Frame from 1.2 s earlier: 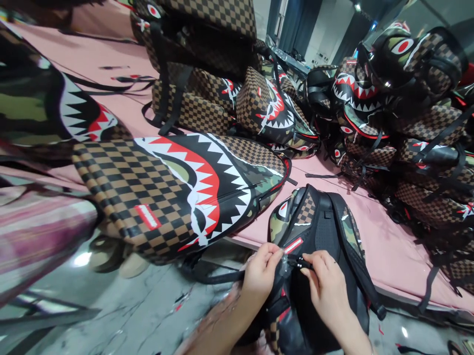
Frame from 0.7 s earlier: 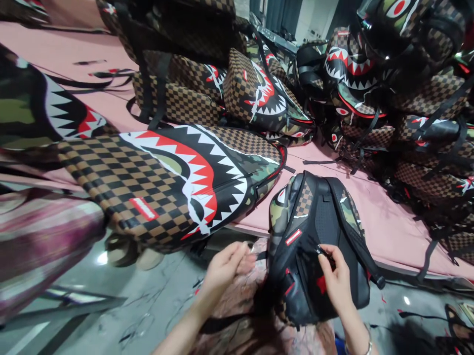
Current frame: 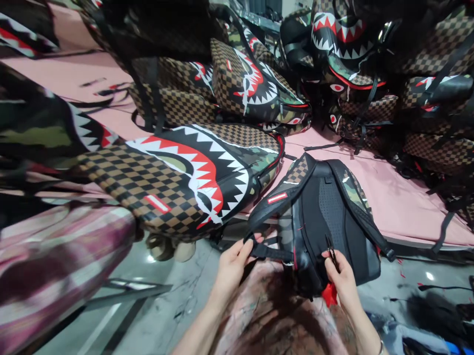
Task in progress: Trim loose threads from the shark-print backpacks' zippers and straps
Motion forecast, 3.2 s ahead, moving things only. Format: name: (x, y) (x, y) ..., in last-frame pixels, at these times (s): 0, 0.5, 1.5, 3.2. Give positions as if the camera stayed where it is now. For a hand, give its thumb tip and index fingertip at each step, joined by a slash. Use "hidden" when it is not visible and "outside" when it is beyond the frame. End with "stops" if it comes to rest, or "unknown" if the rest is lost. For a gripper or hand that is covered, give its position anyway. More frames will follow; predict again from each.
shark-print backpack with black padded back and straps: (327, 227) (324, 228) (323, 229) (310, 214)
small black thread snips: (333, 256) (312, 263) (266, 239) (288, 240)
left hand: (258, 239)/(263, 239) (239, 212)/(249, 208) (239, 238)/(247, 233) (250, 239)/(252, 244)
right hand: (326, 259)/(323, 258) (303, 263)/(302, 272) (253, 245)/(254, 239) (282, 246)/(285, 236)

